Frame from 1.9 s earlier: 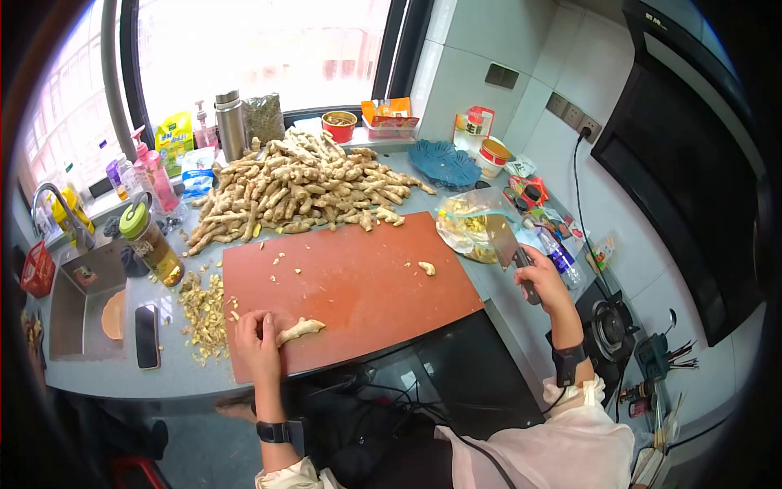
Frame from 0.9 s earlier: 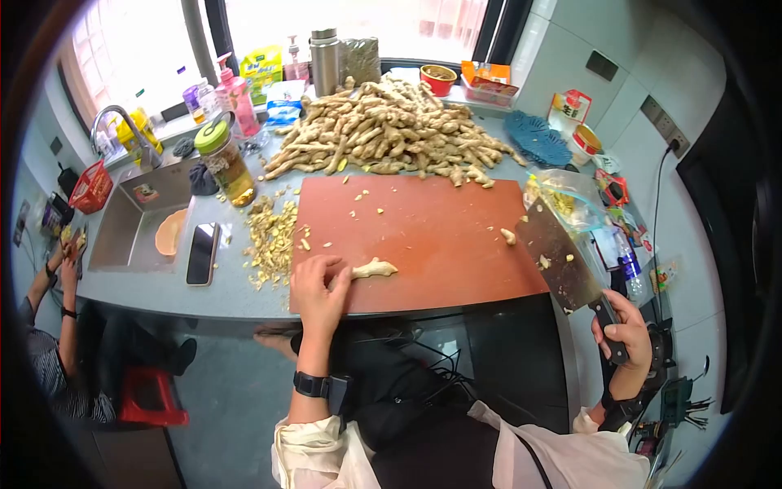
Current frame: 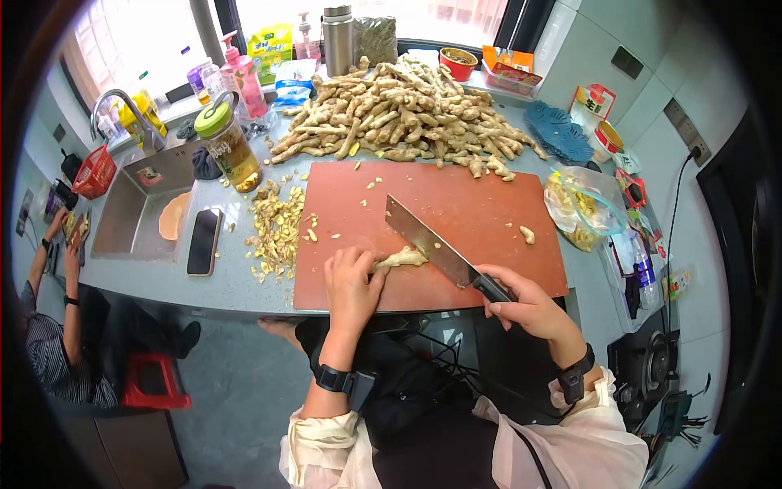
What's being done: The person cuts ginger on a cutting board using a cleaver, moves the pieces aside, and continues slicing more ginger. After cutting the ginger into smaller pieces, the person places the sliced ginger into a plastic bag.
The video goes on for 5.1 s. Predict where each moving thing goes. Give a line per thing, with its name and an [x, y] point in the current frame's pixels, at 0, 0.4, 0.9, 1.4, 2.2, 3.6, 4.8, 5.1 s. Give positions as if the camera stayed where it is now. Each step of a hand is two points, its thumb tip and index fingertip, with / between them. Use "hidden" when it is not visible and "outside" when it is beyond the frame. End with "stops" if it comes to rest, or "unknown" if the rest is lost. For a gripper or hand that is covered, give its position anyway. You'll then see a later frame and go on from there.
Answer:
steel cleaver with black handle: [441, 251] [434, 252] [432, 239] [426, 248] [410, 235] [429, 243] [423, 242] [416, 241]
right hand: [493, 309]/[475, 269] [476, 298]/[470, 273] [479, 289]/[474, 263] [476, 291]/[470, 263] [453, 276]/[453, 258] [473, 290]/[472, 268] [466, 286]/[466, 266] [460, 285]/[460, 266]

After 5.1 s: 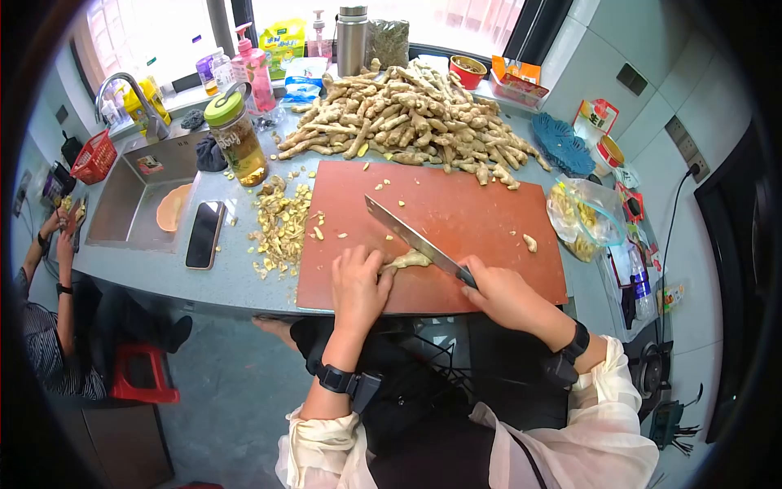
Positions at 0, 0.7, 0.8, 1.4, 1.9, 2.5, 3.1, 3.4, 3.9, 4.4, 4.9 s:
steel cleaver with black handle: [423, 244] [416, 239] [433, 245] [436, 247] [420, 243] [407, 227] [447, 243] stops
right hand: [467, 289]/[467, 270] [457, 282]/[458, 264] [474, 294]/[474, 274] [482, 297]/[478, 274] [464, 289]/[465, 269] [450, 275]/[452, 258] [494, 273]/[498, 243] unknown

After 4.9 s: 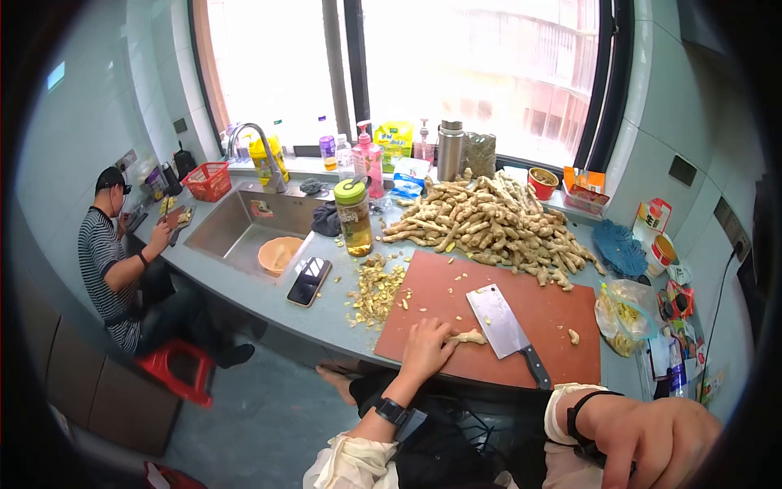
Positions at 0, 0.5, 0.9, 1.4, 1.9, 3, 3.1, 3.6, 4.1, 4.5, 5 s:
steel cleaver with black handle: [503, 330] [503, 330] [503, 330] [503, 330] [503, 330] [503, 330] [503, 330] [504, 332] [500, 326] [498, 327] [483, 326]

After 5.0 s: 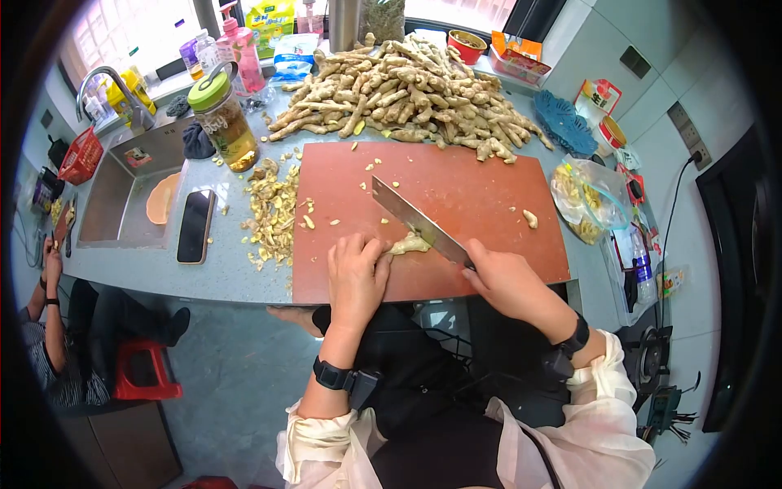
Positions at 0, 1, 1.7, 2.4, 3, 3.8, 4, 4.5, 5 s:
right hand: [466, 275]/[476, 261] [476, 279]/[485, 261] [470, 274]/[475, 251] [461, 274]/[469, 260] [472, 287]/[479, 271] [465, 267]/[471, 246] [468, 275]/[473, 253] [452, 275]/[461, 260] [461, 267]/[469, 247]

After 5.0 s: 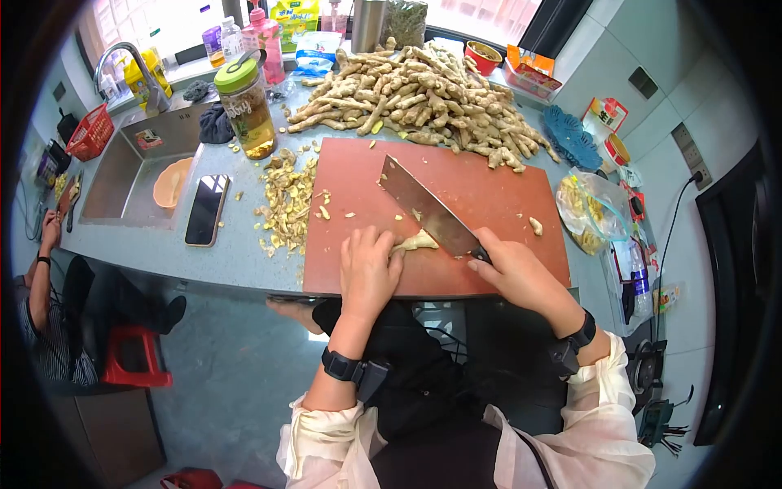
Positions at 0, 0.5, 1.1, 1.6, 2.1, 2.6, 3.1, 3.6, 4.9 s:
steel cleaver with black handle: [436, 215] [438, 225] [433, 228] [408, 213] [455, 221] [458, 210] [457, 235] [486, 247] [465, 234]
left hand: [397, 252]/[396, 243] [397, 253]/[394, 244] [398, 250]/[396, 243] [398, 251]/[396, 242] [399, 251]/[397, 241] [399, 253]/[396, 241] [474, 251]/[485, 240] [458, 219]/[468, 206] [404, 255]/[395, 244]
right hand: [472, 264]/[481, 246] [478, 275]/[484, 256] [475, 276]/[482, 263] [452, 257]/[453, 245] [486, 268]/[491, 249] [493, 263]/[492, 233] [502, 277]/[507, 256] [516, 289]/[522, 261] [502, 283]/[498, 257]

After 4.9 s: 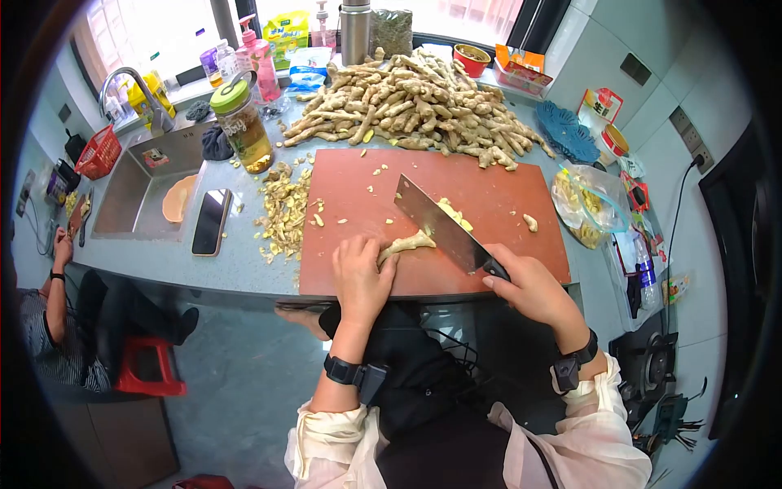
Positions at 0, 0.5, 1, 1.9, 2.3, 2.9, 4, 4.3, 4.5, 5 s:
steel cleaver with black handle: [450, 232] [439, 232] [429, 217] [467, 219] [466, 219] stops
right hand: [489, 279]/[484, 254] [479, 282]/[489, 265] [460, 267]/[464, 247] [473, 273]/[474, 259] [478, 268]/[476, 255] [481, 268]/[479, 254] stops

